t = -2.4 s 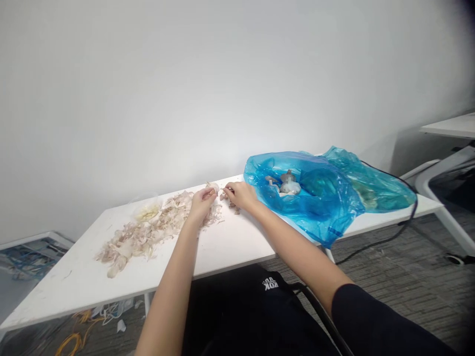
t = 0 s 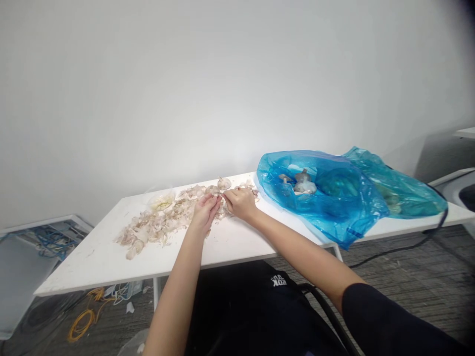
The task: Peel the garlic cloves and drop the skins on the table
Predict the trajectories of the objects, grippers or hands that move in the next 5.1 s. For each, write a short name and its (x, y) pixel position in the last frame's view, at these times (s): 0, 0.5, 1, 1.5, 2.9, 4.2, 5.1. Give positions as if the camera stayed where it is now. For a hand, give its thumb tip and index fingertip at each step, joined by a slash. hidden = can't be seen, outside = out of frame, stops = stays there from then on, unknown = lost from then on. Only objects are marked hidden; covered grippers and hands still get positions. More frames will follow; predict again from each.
right hand: (224, 196)/(226, 198) (229, 191)/(231, 194) (226, 193)/(228, 194) (222, 198)/(222, 196) (222, 198)/(224, 196) (223, 196)/(225, 197) (231, 188)/(234, 191)

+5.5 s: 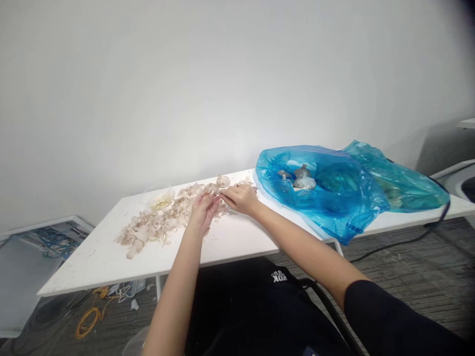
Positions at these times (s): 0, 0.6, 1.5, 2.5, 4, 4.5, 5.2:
left hand: (213, 195)/(207, 193) (215, 195)/(209, 193) (216, 197)/(211, 190) (222, 203)/(213, 189) (209, 204)/(216, 194) (211, 204)/(216, 193) (211, 196)/(202, 188)
right hand: (222, 196)/(220, 192) (223, 193)/(224, 194) (221, 195)/(221, 193) (223, 197)/(225, 197) (223, 197)/(227, 200) (225, 195)/(228, 197) (226, 192)/(227, 193)

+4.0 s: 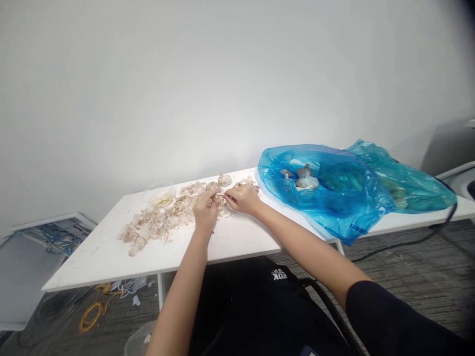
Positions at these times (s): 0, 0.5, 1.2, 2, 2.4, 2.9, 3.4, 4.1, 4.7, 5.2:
garlic clove: (220, 196) (221, 195) (210, 192) (217, 193) stops
left hand: (211, 202)/(218, 193) (213, 202)/(218, 192) (213, 194)/(204, 187) (212, 191)/(212, 191) (215, 192)/(212, 191) (217, 194)/(212, 190) (215, 194)/(215, 189) (217, 195)/(216, 185) (218, 195)/(215, 185) (217, 195)/(210, 191)
right hand: (225, 195)/(229, 198) (227, 193)/(230, 196) (228, 191)/(229, 192) (223, 194)/(222, 192) (222, 195)/(221, 191) (223, 195)/(222, 193) (225, 191)/(225, 190) (226, 192)/(225, 192) (227, 190)/(228, 191) (223, 195)/(222, 192)

